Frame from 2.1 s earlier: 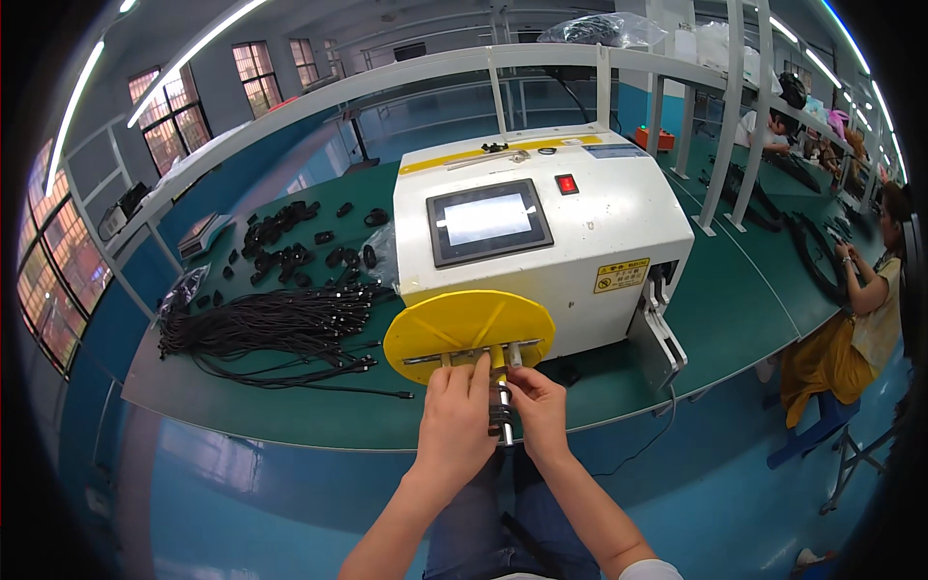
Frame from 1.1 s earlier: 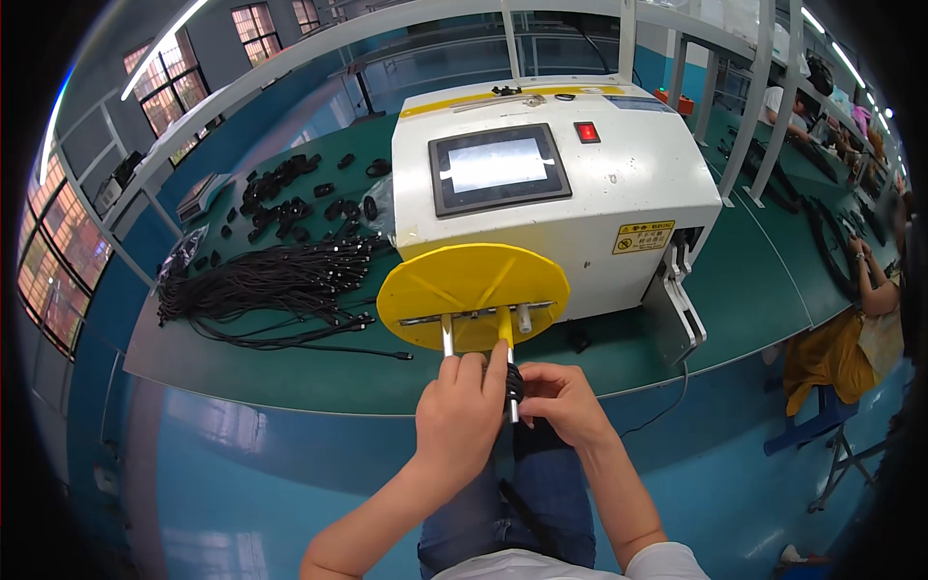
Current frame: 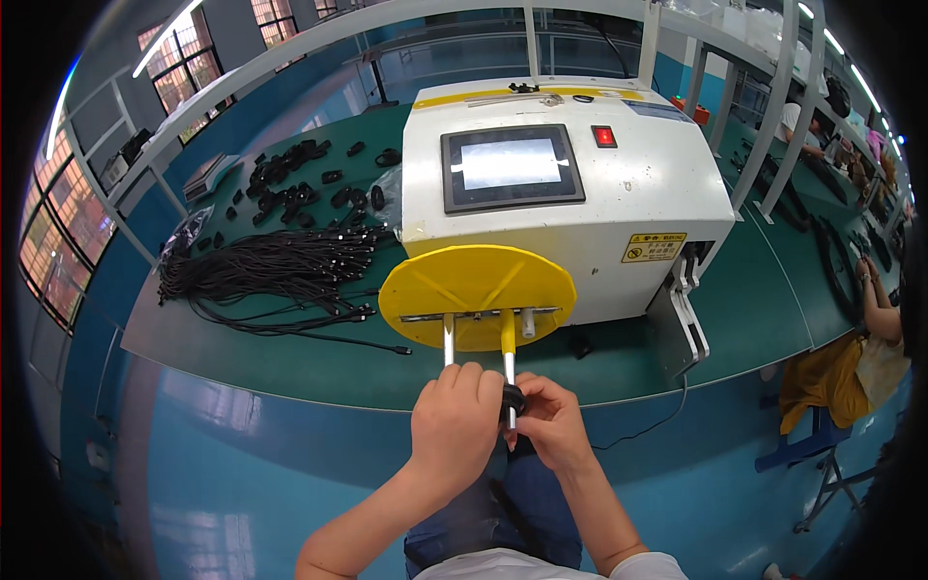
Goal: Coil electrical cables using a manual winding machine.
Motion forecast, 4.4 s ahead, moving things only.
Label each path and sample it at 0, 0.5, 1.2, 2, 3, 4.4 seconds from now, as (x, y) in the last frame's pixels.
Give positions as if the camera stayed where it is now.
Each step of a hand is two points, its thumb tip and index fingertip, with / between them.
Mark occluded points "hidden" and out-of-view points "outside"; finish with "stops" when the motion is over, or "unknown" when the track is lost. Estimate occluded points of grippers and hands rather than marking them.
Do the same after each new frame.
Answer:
black cable: (510, 400) (474, 467) (477, 549) (484, 554) (481, 516) (487, 471)
left hand: (490, 412)/(492, 388) (502, 485)/(484, 457) (502, 567)/(500, 547) (464, 557)/(474, 540) (506, 544)/(486, 495) (483, 482)/(473, 468)
right hand: (507, 428)/(512, 400) (495, 481)/(493, 469) (477, 556)/(472, 542) (473, 559)/(463, 537) (469, 528)/(464, 481) (490, 475)/(492, 465)

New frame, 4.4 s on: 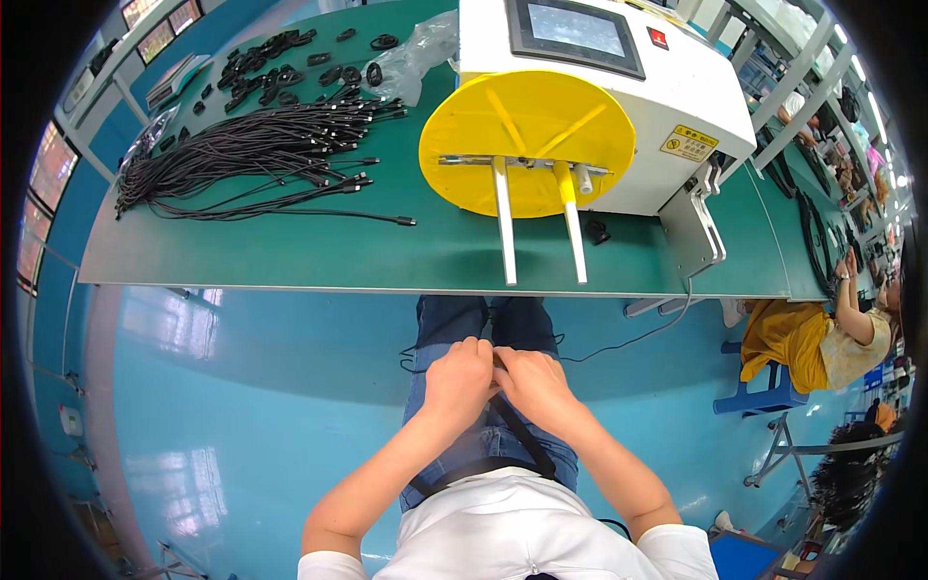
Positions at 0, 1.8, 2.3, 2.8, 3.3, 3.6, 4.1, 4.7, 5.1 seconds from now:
black cable: (496, 364) (494, 360) (486, 354) (487, 350) (503, 346) (534, 311) (566, 265) (566, 268) (552, 268)
small black band: hidden hidden hidden hidden (606, 241) (608, 246) (597, 271) (597, 276) (623, 237)
left hand: (490, 379)/(483, 360) (510, 374)/(494, 336) (513, 383)/(516, 372) (500, 353)/(520, 360) (526, 357)/(535, 349) (558, 321)/(570, 303) (586, 272)/(588, 269) (584, 281)/(584, 276) (572, 279)/(571, 273)
right hand: (501, 368)/(500, 358) (514, 359)/(499, 336) (497, 357)/(485, 319) (552, 307)/(539, 286) (609, 244)/(611, 234) (615, 246)/(619, 242) (603, 275)/(603, 274) (602, 270)/(601, 269) (622, 242)/(620, 230)

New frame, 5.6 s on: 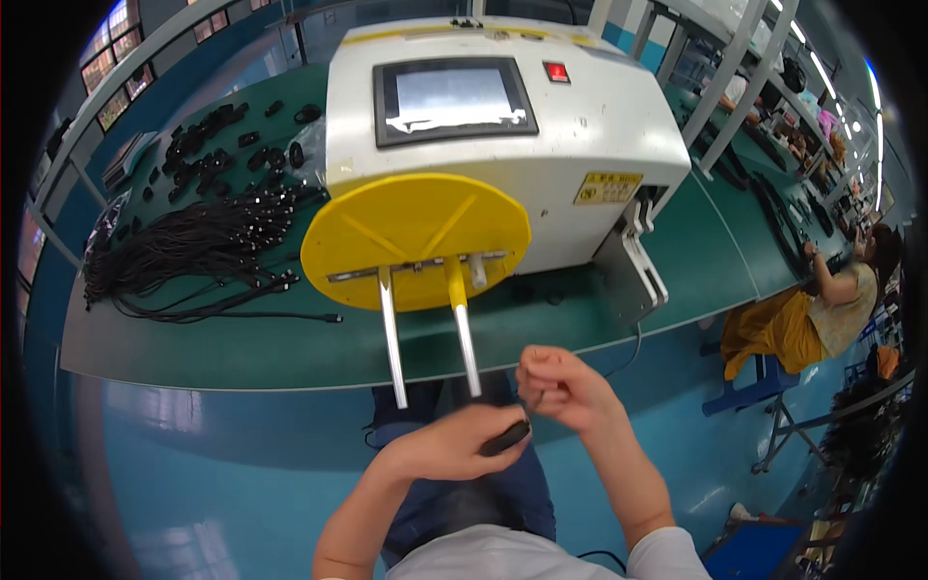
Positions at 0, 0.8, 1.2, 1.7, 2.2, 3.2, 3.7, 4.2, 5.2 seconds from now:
black cable: (503, 438) (467, 403) (458, 416) (475, 421) (474, 420) (486, 441) (487, 448) (483, 446) (466, 445)
left hand: (519, 457)/(520, 440) (476, 409)/(455, 390) (484, 424)/(460, 400) (489, 433)/(472, 400) (448, 395)/(474, 387) (461, 422)/(483, 417) (467, 435)/(463, 443) (465, 444)/(456, 432) (465, 459)/(454, 418)
right hand: (539, 365)/(537, 370) (482, 399)/(469, 399) (485, 408)/(473, 414) (492, 417)/(482, 419) (487, 418)/(484, 400) (508, 415)/(483, 395) (506, 427)/(482, 410) (494, 447)/(476, 423) (493, 456)/(476, 438)

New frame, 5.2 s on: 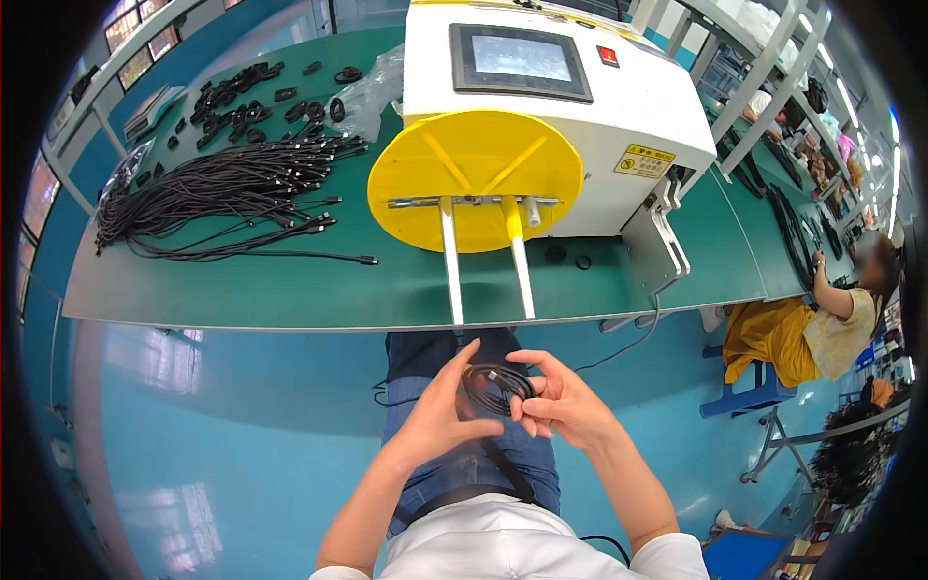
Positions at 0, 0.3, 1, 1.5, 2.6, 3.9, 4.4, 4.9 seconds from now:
black cable: (497, 389) (489, 403) (485, 416) (503, 371) (459, 359) (467, 424) (361, 478) (498, 185)
left hand: (493, 405)/(487, 362) (470, 388)/(471, 345) (468, 399)/(490, 352) (466, 369)/(468, 329) (446, 343)/(457, 361) (249, 448)/(260, 447) (218, 453)/(217, 447) (402, 194)/(404, 214)
right hand: (526, 400)/(510, 382) (511, 418)/(493, 402) (491, 433)/(488, 437) (541, 356)/(509, 362) (582, 268)/(588, 260) (748, 287)/(738, 304) (619, 387)/(598, 391) (605, 239)/(599, 237)

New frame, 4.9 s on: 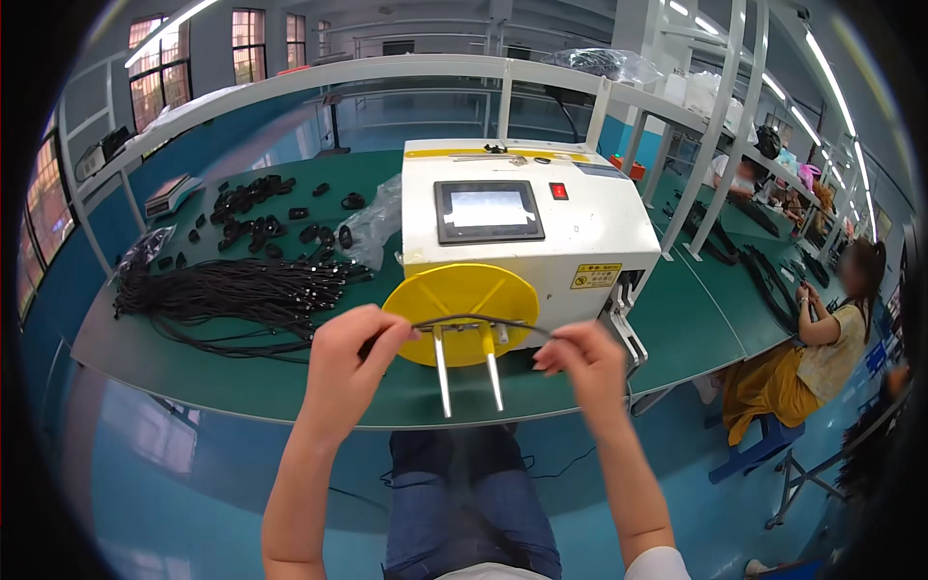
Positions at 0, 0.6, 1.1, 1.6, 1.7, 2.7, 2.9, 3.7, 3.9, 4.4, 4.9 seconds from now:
black cable: (467, 318) (440, 327) (439, 317) (437, 315) (438, 316) (429, 346) (409, 357) (411, 351) (413, 353) (412, 352) (400, 348)
left hand: (401, 328)/(403, 341) (406, 327)/(403, 327) (396, 319)/(392, 322) (383, 316)/(381, 323) (383, 318)/(381, 323) (373, 375)/(379, 378) (348, 383)/(355, 390) (349, 380)/(354, 387) (351, 387)/(357, 393) (344, 377)/(351, 383) (335, 363)/(344, 369)
right hand: (553, 346)/(549, 345) (492, 361)/(498, 357) (493, 345)/(502, 343) (491, 345)/(498, 346) (491, 345)/(499, 345) (517, 357)/(518, 348) (514, 373)/(515, 369) (498, 348)/(499, 342) (501, 347)/(502, 342) (522, 366)/(519, 360) (518, 378)/(512, 374)

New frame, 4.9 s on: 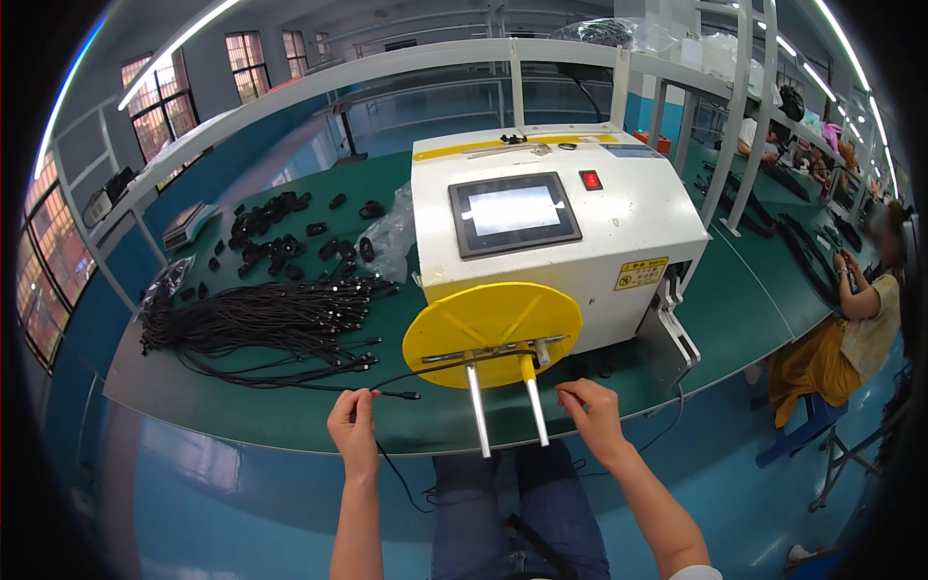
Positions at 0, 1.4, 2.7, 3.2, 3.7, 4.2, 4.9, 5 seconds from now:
black cable: (435, 368) (478, 381) (504, 381) (515, 372) (521, 374) (513, 378) (522, 382) (522, 382)
left hand: (366, 391)/(376, 395) (412, 424)/(415, 416) (483, 437)/(473, 408) (527, 439)/(504, 367) (500, 398)/(501, 348) (492, 392)/(489, 347) (501, 402)/(502, 351) (500, 400)/(502, 348)
right hand: (564, 391)/(558, 387) (552, 406)/(549, 403) (530, 423)/(526, 412) (532, 420)/(531, 411) (555, 376)/(553, 363) (516, 368)/(512, 352) (522, 390)/(515, 367) (519, 384)/(515, 363)

